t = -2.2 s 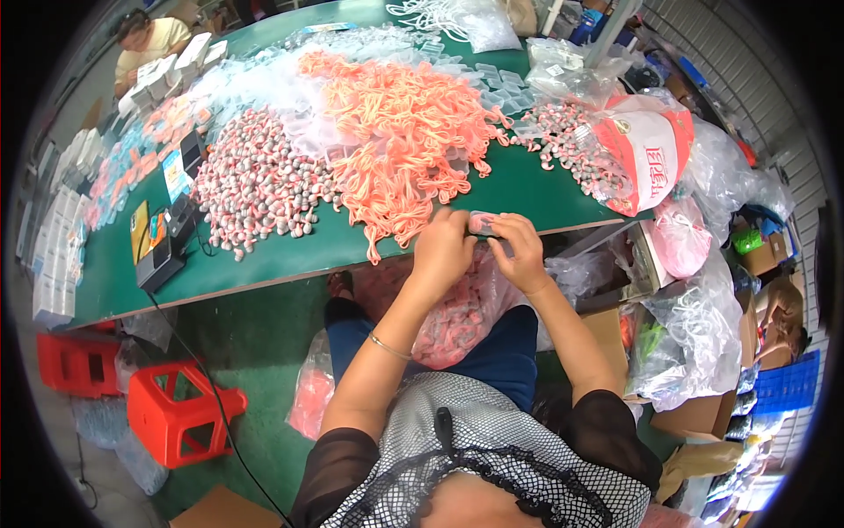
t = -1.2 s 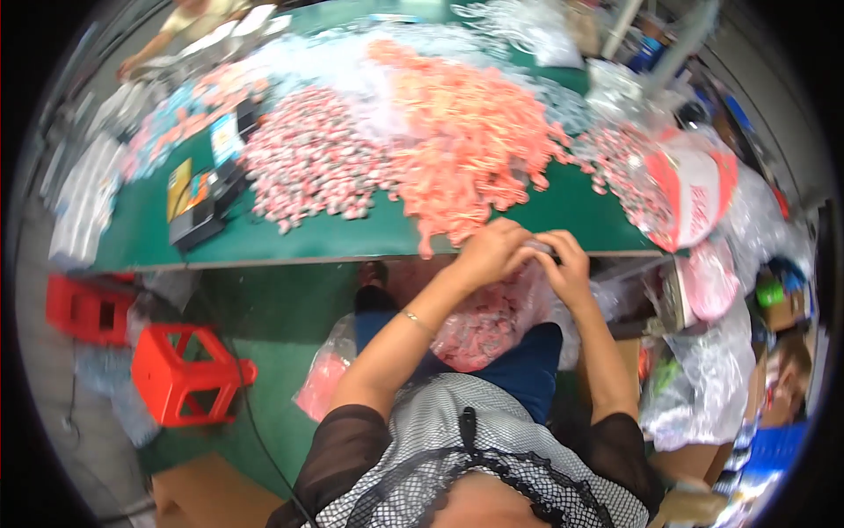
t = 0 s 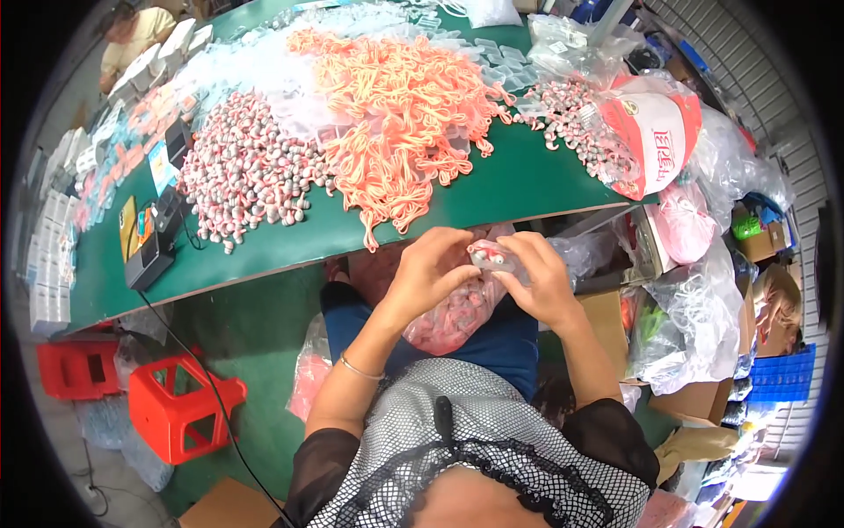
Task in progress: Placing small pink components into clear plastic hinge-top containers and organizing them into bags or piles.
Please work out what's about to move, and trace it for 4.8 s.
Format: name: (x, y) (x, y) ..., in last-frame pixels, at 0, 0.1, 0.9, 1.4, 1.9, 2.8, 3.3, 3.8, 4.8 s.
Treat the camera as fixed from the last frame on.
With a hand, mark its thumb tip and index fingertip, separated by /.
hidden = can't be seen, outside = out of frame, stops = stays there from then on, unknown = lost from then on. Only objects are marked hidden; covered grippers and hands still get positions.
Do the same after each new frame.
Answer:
clear hinged plastic case: (491, 255) (493, 249) (492, 228) (487, 226) (492, 234) (510, 258) (499, 266) (481, 252) hidden
left hand: (475, 275)/(474, 241) (476, 266)/(471, 239) (475, 239)/(473, 219) (475, 234)/(465, 211) (472, 248)/(476, 229) (498, 277)/(494, 239) (490, 277)/(489, 247) (472, 259)/(474, 238) (473, 221)/(475, 210)
right hand: (499, 274)/(503, 240) (502, 266)/(508, 231) (497, 245)/(505, 213) (493, 242)/(497, 212) (494, 250)/(501, 225) (507, 275)/(523, 252) (496, 275)/(504, 253) (490, 267)/(497, 236) (498, 279)/(492, 276)

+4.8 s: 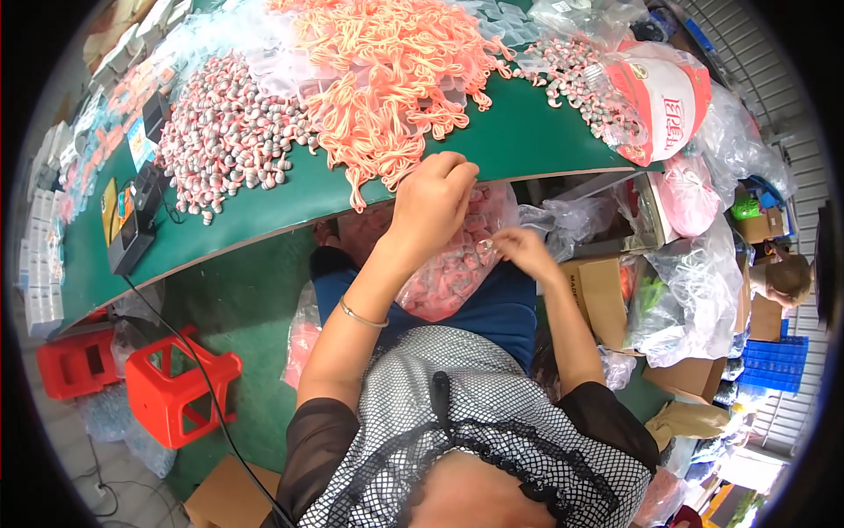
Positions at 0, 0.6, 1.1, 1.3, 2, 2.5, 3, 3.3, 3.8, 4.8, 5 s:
clear hinged plastic case: hidden hidden hidden hidden (515, 139) (515, 139) (515, 139) (515, 139) (514, 138) (494, 150) (493, 151)
small pink and gray clip: hidden hidden hidden hidden (546, 102) (547, 123) (542, 126) (539, 127) (526, 145) (495, 165) (496, 164)
left hand: (472, 182)/(474, 170) (468, 175)/(470, 169) (471, 178)/(472, 172) (470, 176)/(471, 170) (435, 191)/(437, 181) (310, 162)/(301, 147) (316, 162)/(313, 157) (305, 173)/(305, 163) (510, 145)/(506, 137) (493, 175)/(484, 154) (494, 178)/(485, 156)
right hand: (496, 245)/(490, 241) (536, 84)/(535, 73) (545, 70)/(542, 67) (545, 87)/(545, 81) (545, 106)/(550, 103) (548, 123)/(551, 119) (543, 127)/(545, 124) (542, 127)/(541, 121) (531, 150)/(531, 140) (480, 102)/(489, 95) (490, 104)/(498, 105)

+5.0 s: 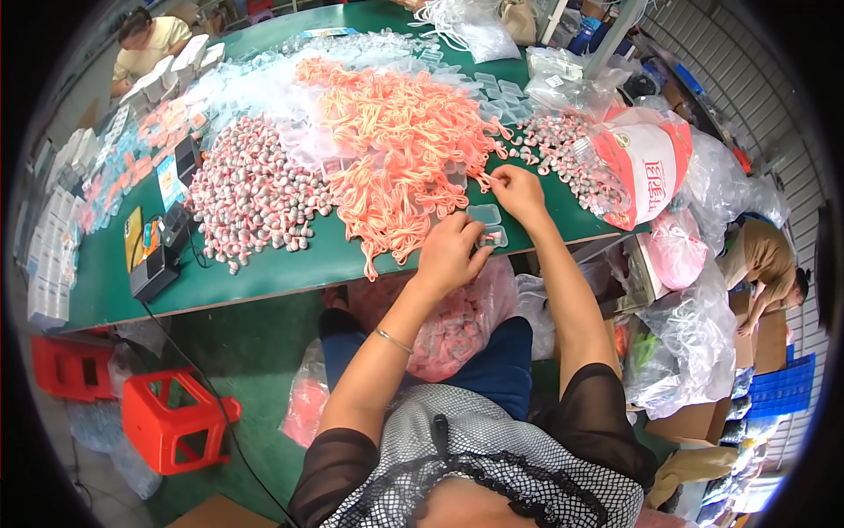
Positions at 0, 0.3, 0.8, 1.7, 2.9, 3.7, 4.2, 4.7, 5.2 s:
bundled orange cord: (485, 180) (506, 199) (489, 231) (490, 234) hidden hidden hidden hidden hidden
left hand: (488, 251)/(481, 231) (487, 252)/(480, 230) (485, 249)/(479, 215) (490, 250)/(482, 218) (479, 241)/(473, 238) (481, 244)/(475, 241) (480, 235)/(473, 240) stops
right hand: (487, 181)/(494, 181) (515, 206)/(514, 201) (501, 231)/(498, 224) (500, 219)/(501, 206) (500, 245)/(506, 235) stops

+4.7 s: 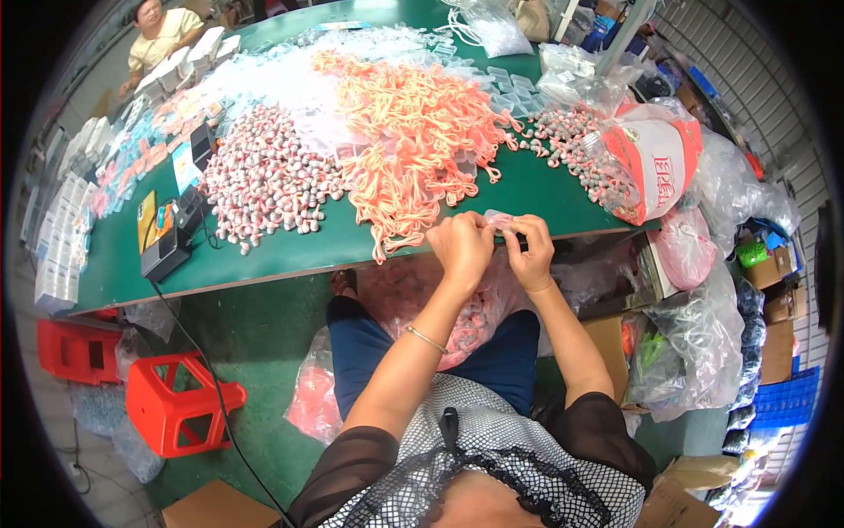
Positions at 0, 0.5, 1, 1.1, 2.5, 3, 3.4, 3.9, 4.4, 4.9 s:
clear hinged plastic case: (498, 219) (501, 223) (500, 220) (501, 220) (487, 236) (489, 234) (484, 231) (479, 227) (477, 227) (482, 255)
left hand: (490, 225)/(480, 227) (491, 226)/(481, 231) (492, 224)/(490, 207) (490, 230)/(492, 209) (285, 170)/(272, 149) (281, 170)/(267, 148) (266, 162)/(255, 146) (321, 180)/(302, 154) (277, 186)/(261, 168) (469, 268)/(467, 245)
right hand: (506, 231)/(512, 225) (511, 234)/(513, 229) (509, 233)/(512, 226) (509, 234)/(512, 227) (491, 248)/(498, 236) (491, 243)/(496, 229) (486, 241)/(494, 229) (482, 236)/(491, 225) (479, 236)/(487, 223) (473, 265)/(480, 247)

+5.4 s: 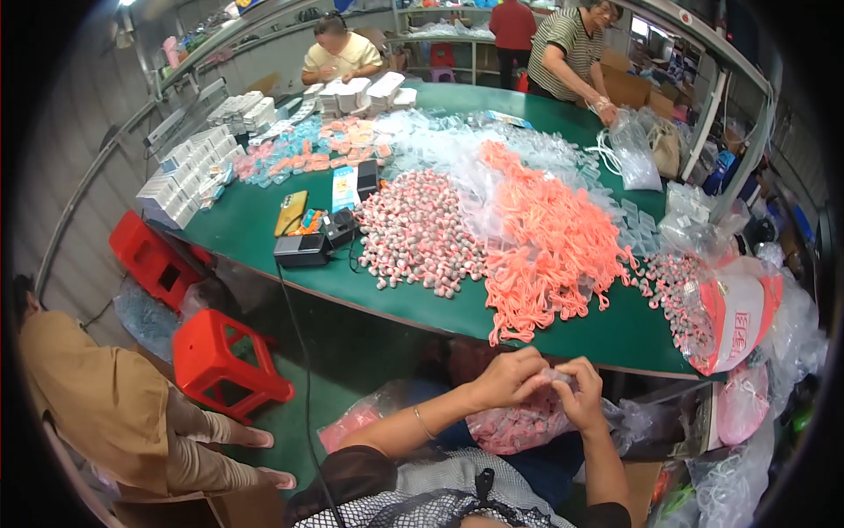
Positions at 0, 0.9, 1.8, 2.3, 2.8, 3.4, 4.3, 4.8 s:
clear hinged plastic case: (558, 378) (542, 355) (541, 340) (541, 343) (537, 352) (535, 371) hidden hidden
left hand: (545, 381)/(545, 372) (528, 361)/(524, 338) (532, 351)/(522, 324) (534, 355)/(523, 331) (524, 360)/(522, 343) (529, 374)/(532, 359) (516, 351)/(521, 345) (516, 320)/(516, 307)
right hand: (550, 381)/(557, 371) (547, 367)/(550, 347) (538, 356)/(554, 331) (538, 355)/(555, 330) (533, 364)/(548, 341) (535, 376)/(540, 363) (545, 398)/(547, 390) (584, 292)/(587, 284)

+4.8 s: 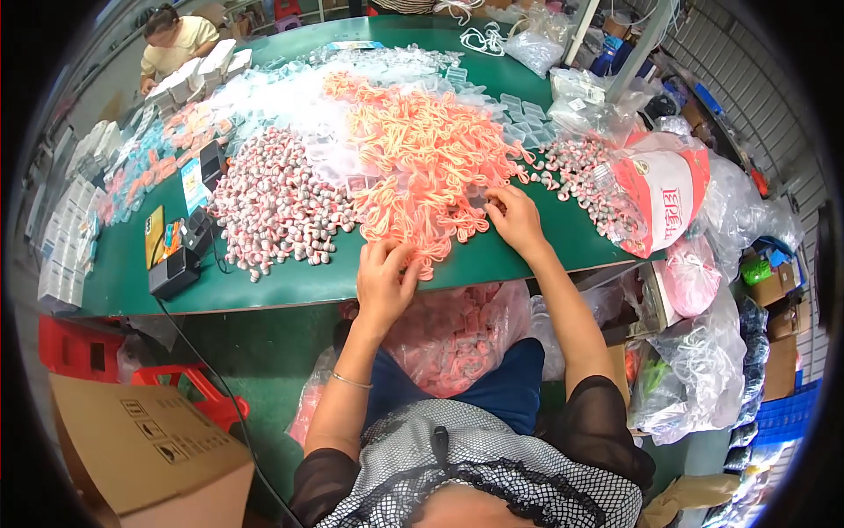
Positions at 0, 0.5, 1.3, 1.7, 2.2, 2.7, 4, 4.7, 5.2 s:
bundled orange cord: hidden (504, 193) (529, 215) stops
small pink and gray clip: hidden hidden hidden hidden hidden hidden hidden (555, 209) (511, 254)
pink and gray earplugs: hidden hidden hidden hidden hidden hidden hidden (470, 255) (503, 253)
left hand: (416, 261)/(411, 248) (417, 262)/(413, 252) (491, 276)/(493, 258) (492, 274)/(496, 256) (415, 273)/(415, 258) (335, 258)/(328, 251) (355, 254)/(347, 249) (468, 259)/(462, 251) (500, 252)/(496, 244)
right hand: (485, 207)/(486, 198) (510, 185)/(512, 176) (531, 255)/(528, 248) (526, 242)/(518, 237) (519, 267)/(526, 263) (496, 264)/(513, 254) (558, 202)/(564, 192) (556, 211)/(558, 207) (516, 257)/(518, 251)

